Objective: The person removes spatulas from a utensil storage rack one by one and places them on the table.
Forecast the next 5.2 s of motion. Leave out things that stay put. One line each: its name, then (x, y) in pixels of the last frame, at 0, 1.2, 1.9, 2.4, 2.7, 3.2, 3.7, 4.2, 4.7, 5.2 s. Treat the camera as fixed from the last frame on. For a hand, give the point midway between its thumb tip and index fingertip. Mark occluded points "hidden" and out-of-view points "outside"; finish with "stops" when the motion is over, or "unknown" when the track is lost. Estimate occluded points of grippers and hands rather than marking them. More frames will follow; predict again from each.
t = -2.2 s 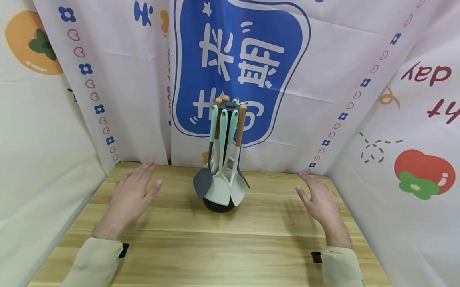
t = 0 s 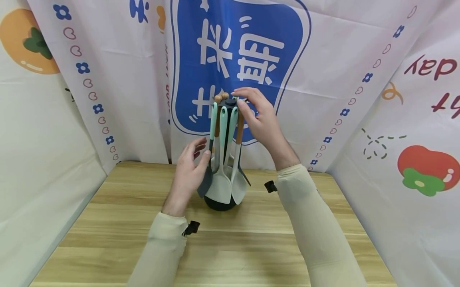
dark gray spatula with mint handle: (211, 149) (212, 149) (203, 149) (189, 149) (179, 150) (162, 152) (142, 155) (130, 160) (126, 168) (127, 173)

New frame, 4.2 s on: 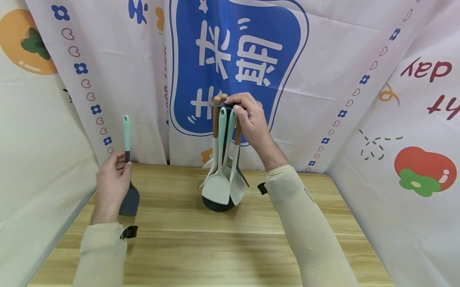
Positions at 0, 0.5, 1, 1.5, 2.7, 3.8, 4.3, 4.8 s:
dark gray spatula with mint handle: (128, 161) (124, 169) (125, 174) (128, 179) (129, 185) (131, 187) (122, 200) (122, 200)
left hand: (123, 156) (119, 165) (118, 174) (119, 181) (121, 187) (119, 188) (131, 168) (148, 159)

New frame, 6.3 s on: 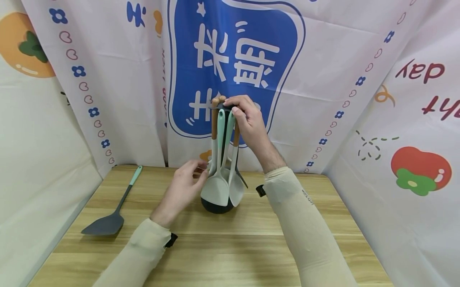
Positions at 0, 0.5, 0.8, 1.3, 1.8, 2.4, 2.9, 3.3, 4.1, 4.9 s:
white spatula with mint handle: (219, 159) (219, 159) (219, 160) (219, 160) (216, 160) (197, 165) (181, 168) (171, 172) (155, 184) (147, 192)
left hand: (202, 169) (211, 165) (213, 164) (214, 166) (210, 166) (192, 171) (176, 174) (167, 176) (150, 186) (142, 192)

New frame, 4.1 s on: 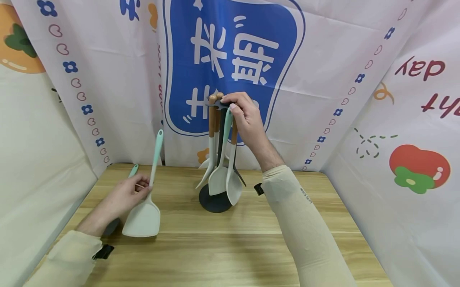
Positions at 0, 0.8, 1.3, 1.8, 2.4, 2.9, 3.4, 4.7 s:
white spatula with mint handle: (151, 184) (143, 192) (143, 196) (144, 198) (145, 199) (145, 200) (145, 201) (141, 200)
left hand: (147, 186) (138, 192) (137, 195) (138, 197) (138, 199) (138, 201) (138, 198) (174, 160)

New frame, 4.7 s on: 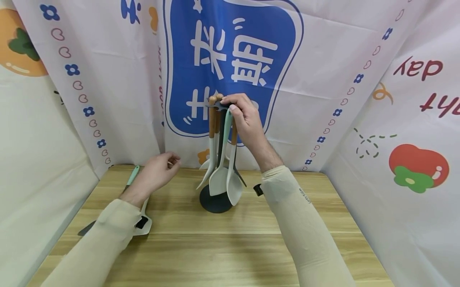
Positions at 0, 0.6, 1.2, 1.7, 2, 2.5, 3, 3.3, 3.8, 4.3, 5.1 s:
white spatula with wooden handle: (211, 146) (211, 146) (211, 146) (212, 145) (211, 145) (208, 145) (203, 144) (200, 144) (195, 148) (187, 154) (180, 171)
left hand: (175, 161) (193, 152) (204, 146) (206, 148) (206, 149) (205, 149) (199, 146) (196, 147) (190, 149) (183, 155) (177, 170)

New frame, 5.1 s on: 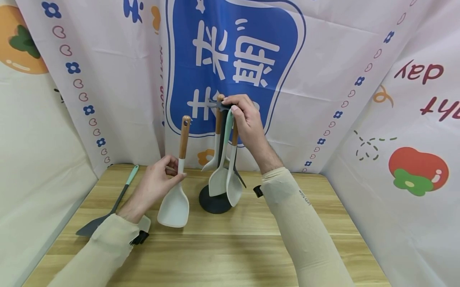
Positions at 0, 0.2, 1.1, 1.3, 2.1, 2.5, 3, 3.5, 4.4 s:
white spatula with wooden handle: (180, 171) (178, 175) (172, 191) (171, 193) (169, 199) (169, 201) (168, 201) stops
left hand: (177, 170) (176, 174) (169, 185) (167, 187) (166, 192) (165, 194) (163, 196) stops

